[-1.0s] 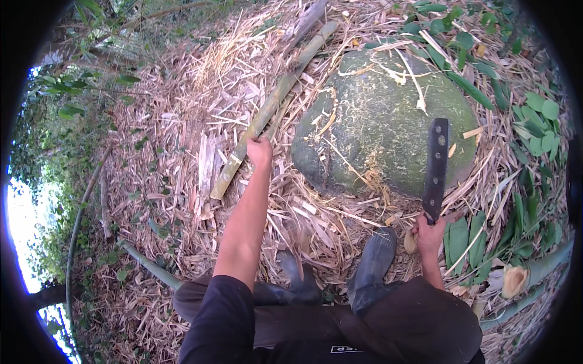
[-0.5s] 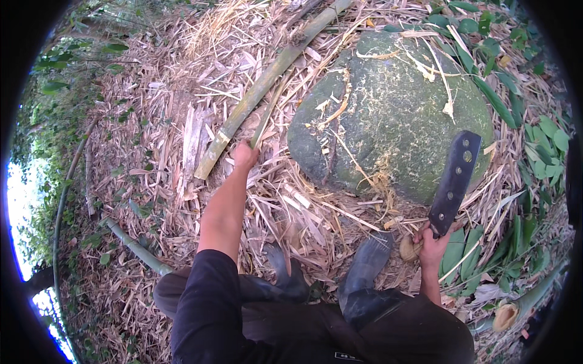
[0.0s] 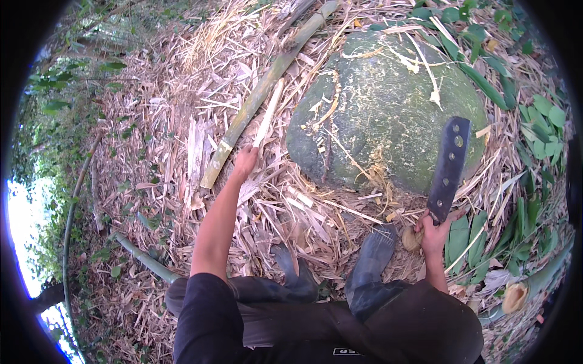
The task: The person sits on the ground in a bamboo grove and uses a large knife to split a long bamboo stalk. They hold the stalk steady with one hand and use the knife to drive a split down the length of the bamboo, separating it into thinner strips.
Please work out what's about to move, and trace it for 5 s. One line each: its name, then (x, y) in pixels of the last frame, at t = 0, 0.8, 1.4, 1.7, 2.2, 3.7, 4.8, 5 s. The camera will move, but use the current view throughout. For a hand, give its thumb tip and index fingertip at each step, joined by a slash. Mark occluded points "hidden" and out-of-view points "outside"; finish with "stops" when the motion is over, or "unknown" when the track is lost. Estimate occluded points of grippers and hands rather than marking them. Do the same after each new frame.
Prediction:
large knife with holes in the blade: (447, 176) (430, 174) (436, 164) (441, 152) (437, 143) (346, 154) (459, 90) (421, 130)
pale split bamboo strip: (268, 115) (336, 108) (360, 187) (338, 208) (352, 191) (365, 308) (388, 190) hidden
left hand: (255, 150)/(254, 154) (377, 170)/(377, 157) (340, 185)/(344, 177) (195, 177)/(219, 157) (163, 269)/(228, 219) outside/(247, 345) unknown
right hand: (425, 215)/(423, 215) (414, 217)/(413, 219) (412, 226)/(413, 215) (424, 225)/(419, 207) (440, 227)/(419, 218) (381, 223)/(395, 211) (425, 198)/(423, 190) (412, 173)/(412, 178)

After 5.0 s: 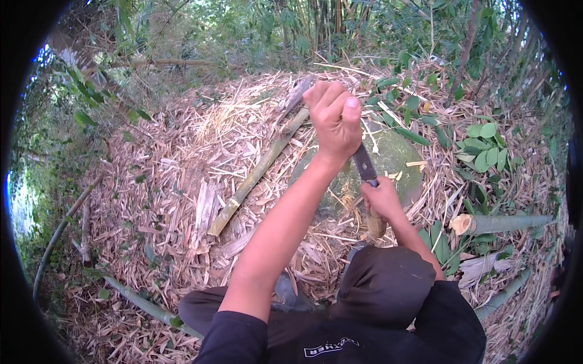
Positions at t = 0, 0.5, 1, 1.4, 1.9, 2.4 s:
large knife with holes in the blade: (363, 162) (376, 128) (361, 159) (355, 169) (355, 168) (335, 160)
left hand: (353, 98)/(353, 112) (356, 93)/(350, 102) (340, 94)/(338, 104) (335, 99)/(334, 111) (331, 103)/(334, 115) (301, 111)/(308, 118)
right hand: (363, 186)/(364, 191) (371, 181)/(372, 189) (359, 184)/(360, 191) (353, 187)/(361, 193) (354, 187)/(362, 192) (349, 190)/(353, 190)

